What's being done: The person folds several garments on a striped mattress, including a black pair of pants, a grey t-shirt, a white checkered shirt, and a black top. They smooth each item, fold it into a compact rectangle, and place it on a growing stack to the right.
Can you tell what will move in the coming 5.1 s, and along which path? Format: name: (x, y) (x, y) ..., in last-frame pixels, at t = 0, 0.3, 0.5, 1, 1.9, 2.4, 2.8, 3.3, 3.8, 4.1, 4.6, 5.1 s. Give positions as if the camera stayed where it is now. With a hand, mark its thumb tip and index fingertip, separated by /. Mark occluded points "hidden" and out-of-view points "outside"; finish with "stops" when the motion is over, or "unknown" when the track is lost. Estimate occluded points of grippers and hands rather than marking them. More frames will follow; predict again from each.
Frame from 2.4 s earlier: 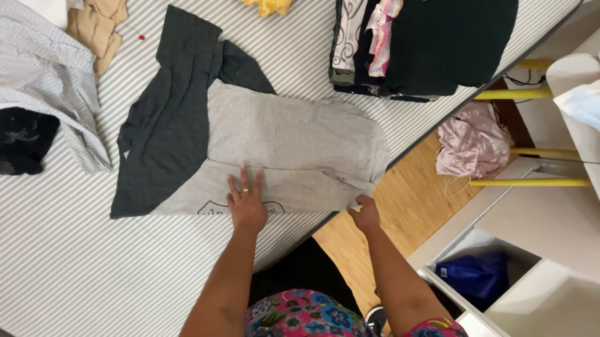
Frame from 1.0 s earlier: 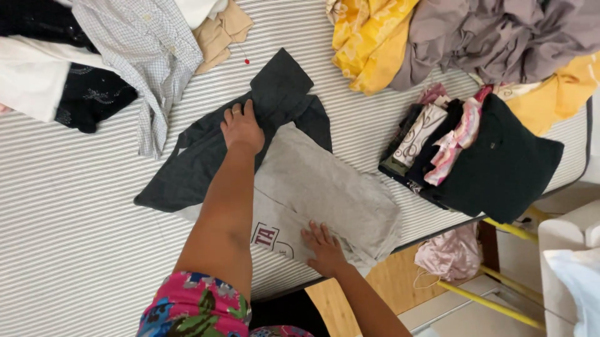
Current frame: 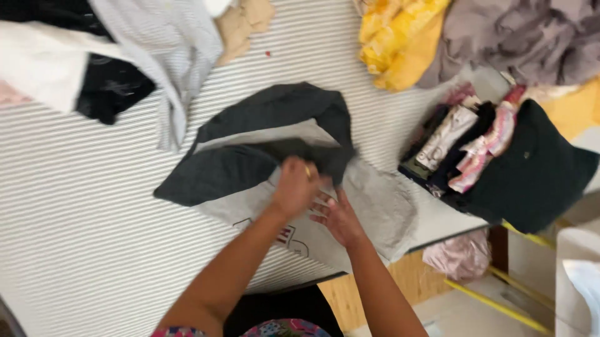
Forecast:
grey raglan shirt with dark sleeves: (286, 168) (275, 171) (275, 177) (292, 169) (283, 167) (288, 168) (293, 174) (296, 176) (299, 176) (295, 176) (295, 172) (300, 178)
left hand: (316, 186)/(325, 181) (271, 211)/(287, 196) (234, 186)/(240, 173) (218, 191)/(209, 166) (163, 193)/(171, 185) (190, 213)/(191, 189) (263, 242)/(273, 212) (261, 226)/(255, 196) (266, 220)/(256, 192) (277, 226)/(268, 198) (279, 194)/(279, 164) (328, 167)/(335, 158)
right hand: (328, 204)/(328, 186) (326, 207)/(323, 198) (334, 224)/(330, 207) (345, 223)/(346, 222) (354, 242)/(352, 238) (342, 248)/(359, 247) (292, 240)/(308, 227) (337, 247)/(348, 248) (350, 245)/(354, 244) (313, 245)/(331, 231) (327, 226)/(339, 208) (354, 178)/(356, 173)

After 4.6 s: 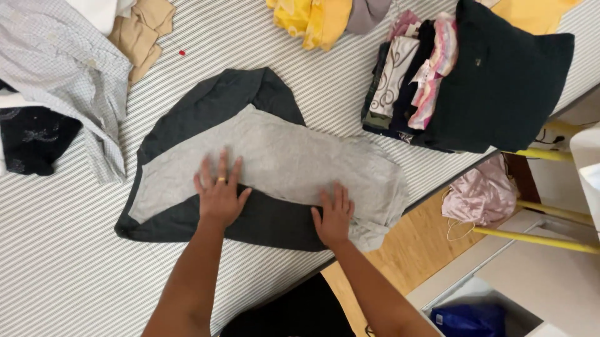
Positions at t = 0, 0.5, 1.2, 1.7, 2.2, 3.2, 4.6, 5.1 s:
grey raglan shirt with dark sleeves: (262, 164) (269, 169) (257, 185) (259, 194) (264, 199) (264, 201) (263, 189) (274, 188)
left hand: (251, 191)/(242, 161) (295, 149)/(301, 137) (93, 125)/(92, 136) (115, 223)/(117, 228) (152, 251)/(128, 237) (180, 133)/(171, 144) (152, 129)/(136, 124) (156, 120)/(143, 111)
right hand: (314, 209)/(321, 187) (324, 152)/(325, 146) (380, 193)/(375, 179) (380, 215)/(371, 198) (375, 231)/(374, 209) (396, 206)/(404, 200) (386, 183)/(402, 173) (418, 207)/(422, 199)

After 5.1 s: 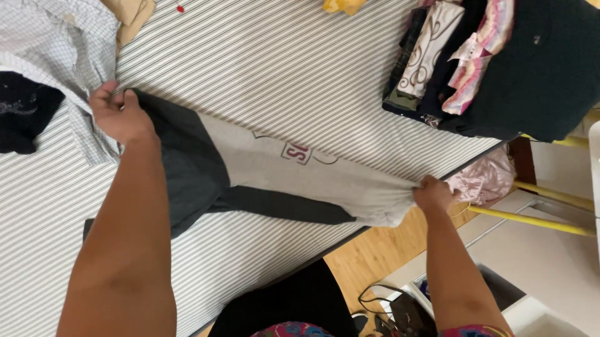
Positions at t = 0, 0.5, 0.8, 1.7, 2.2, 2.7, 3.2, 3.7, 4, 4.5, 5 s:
grey raglan shirt with dark sleeves: (267, 173) (277, 172) (276, 169) (256, 162) (252, 168) (244, 216) (269, 222) (280, 185) (288, 170) (286, 169) (283, 170)
left hand: (130, 96)/(114, 85) (266, 151)/(255, 129) (267, 145)/(252, 116) (198, 236)/(168, 221) (128, 247)/(83, 251) (208, 272)/(178, 253) (212, 254)/(231, 235) (161, 181)/(167, 177) (194, 141)/(189, 133) (183, 136)/(178, 124) (173, 106)/(169, 105)
right hand: (416, 191)/(420, 184) (299, 177)/(309, 152) (315, 176)/(336, 153) (238, 233)/(229, 202) (213, 237)/(193, 206) (219, 230)/(215, 216) (247, 260)/(244, 249) (288, 242)/(284, 232) (341, 175)/(342, 167) (355, 176)/(355, 171) (364, 174)/(362, 173)

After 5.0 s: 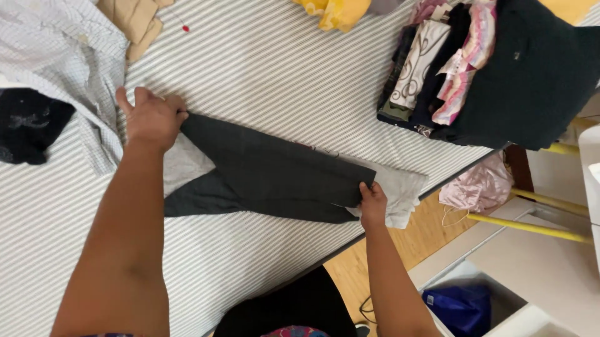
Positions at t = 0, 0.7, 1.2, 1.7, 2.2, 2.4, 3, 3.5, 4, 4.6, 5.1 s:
grey raglan shirt with dark sleeves: (286, 178) (284, 182) (284, 184) (277, 186) (295, 182) (299, 176) (305, 186) (300, 196) (275, 184) (308, 180) (277, 179)
left hand: (186, 117)/(182, 116) (271, 171)/(266, 148) (305, 190)/(307, 168) (272, 177)/(252, 150) (297, 206)/(290, 176) (291, 201)/(275, 171) (353, 209)/(348, 182) (347, 201)/(331, 173) (347, 228)/(357, 202) (390, 222)/(395, 206) (296, 177)/(321, 175)
right hand: (363, 184)/(361, 182) (346, 197)/(368, 178) (308, 186)/(322, 165) (338, 195)/(359, 179) (332, 223)/(347, 201) (342, 223)/(358, 202) (354, 203)/(370, 183) (383, 207)/(401, 192) (337, 232)/(332, 224) (420, 192)/(405, 173) (354, 198)/(362, 176)

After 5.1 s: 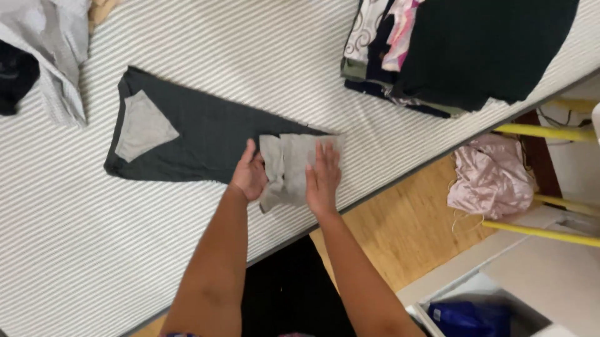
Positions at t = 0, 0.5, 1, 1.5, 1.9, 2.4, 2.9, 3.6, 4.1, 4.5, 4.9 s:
grey raglan shirt with dark sleeves: (230, 145) (229, 144) (231, 144) (233, 145) (234, 145) (233, 149) (231, 148) (235, 149) (243, 150) (238, 149) (265, 163)
left hand: (248, 144)/(280, 148) (283, 152)/(278, 125) (274, 170)/(267, 162) (291, 166)/(284, 161) (282, 143)/(277, 145) (266, 118)/(271, 126) (277, 143)/(276, 143) (261, 167)/(257, 165) (302, 168)/(305, 150) (291, 165)/(282, 136) (339, 184)/(328, 163)
right hand: (309, 169)/(318, 147) (316, 180)/(333, 162) (300, 185)/(320, 164) (289, 193)/(307, 161) (288, 195)/(307, 161) (289, 195)/(307, 163) (288, 195)/(307, 162) (281, 196)/(310, 162) (313, 177)/(329, 155) (333, 173)/(354, 163) (353, 184)/(361, 174)

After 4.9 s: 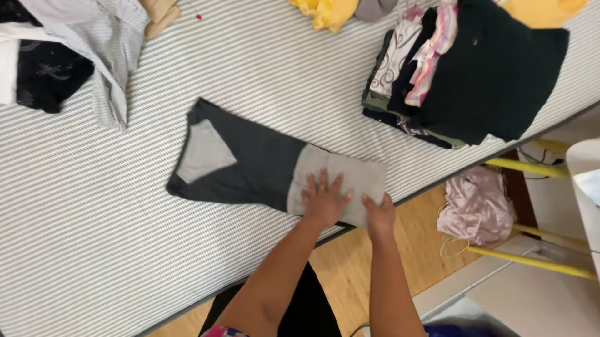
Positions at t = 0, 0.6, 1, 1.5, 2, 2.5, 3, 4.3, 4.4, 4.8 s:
grey raglan shirt with dark sleeves: (279, 170) (268, 175) (253, 161) (250, 158) (251, 161) (252, 160) (270, 183) (279, 205) (310, 193) (383, 181)
left hand: (351, 195)/(340, 175) (289, 178)/(293, 167) (241, 164)/(243, 146) (214, 160)/(215, 142) (267, 161)/(265, 141) (255, 157)/(240, 130) (269, 133)/(258, 121) (260, 115)/(322, 90) (282, 117)/(360, 91) (360, 128)/(442, 133)
right hand: (363, 196)/(369, 187) (317, 191)/(329, 175) (285, 184)/(299, 165) (269, 182)/(283, 163) (273, 168)/(286, 149) (289, 171)/(307, 153) (187, 224)/(174, 176) (373, 326)/(315, 306) (423, 282)/(400, 255) (441, 235)/(439, 195)

